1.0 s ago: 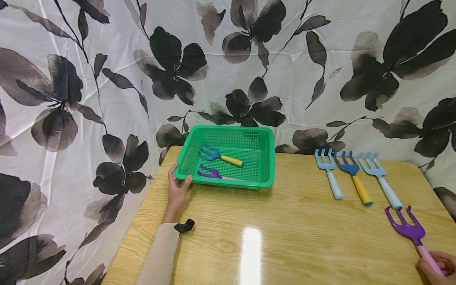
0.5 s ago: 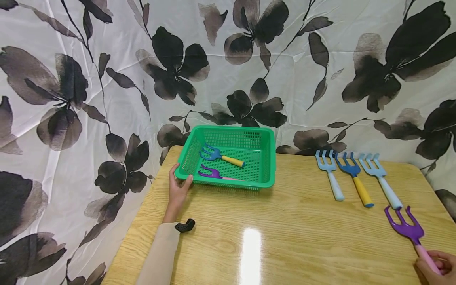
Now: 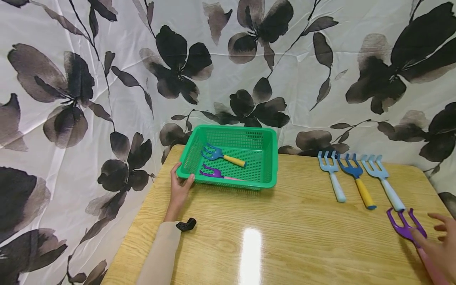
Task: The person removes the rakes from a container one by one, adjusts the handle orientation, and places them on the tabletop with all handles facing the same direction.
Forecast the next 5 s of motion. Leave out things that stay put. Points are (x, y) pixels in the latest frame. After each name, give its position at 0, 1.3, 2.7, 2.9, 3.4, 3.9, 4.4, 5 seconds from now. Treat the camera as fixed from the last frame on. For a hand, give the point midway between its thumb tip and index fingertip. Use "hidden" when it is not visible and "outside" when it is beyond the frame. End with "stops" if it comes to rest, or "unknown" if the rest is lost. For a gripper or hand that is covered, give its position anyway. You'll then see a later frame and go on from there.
blue three-prong rake with yellow handle: (224, 157) (224, 157) (224, 156) (224, 156) (227, 143) (241, 130) (273, 132) (332, 154)
right hand: (428, 219) (240, 137) (234, 159) (234, 158) (237, 145) (252, 133) (285, 136) (343, 160)

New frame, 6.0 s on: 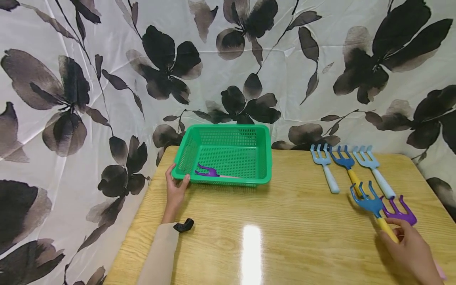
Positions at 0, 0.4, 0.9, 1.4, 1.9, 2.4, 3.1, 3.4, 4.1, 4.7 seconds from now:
blue three-prong rake with yellow handle: (379, 218) (382, 224) stops
right hand: (390, 224) (391, 232) (393, 238) (391, 237) (389, 233) (380, 202) (324, 152) (282, 141) (231, 154) (220, 172)

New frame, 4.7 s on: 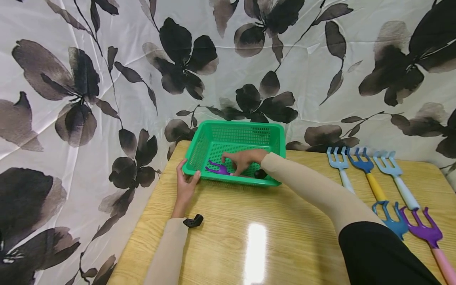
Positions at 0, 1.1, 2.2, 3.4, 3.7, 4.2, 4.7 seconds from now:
small purple rake with pink handle: (230, 173) (232, 169) (259, 145) (358, 204) (367, 222) (367, 236) (366, 234)
right hand: (232, 170) (240, 170) (270, 149) (366, 212) (376, 230) (378, 243) (377, 243)

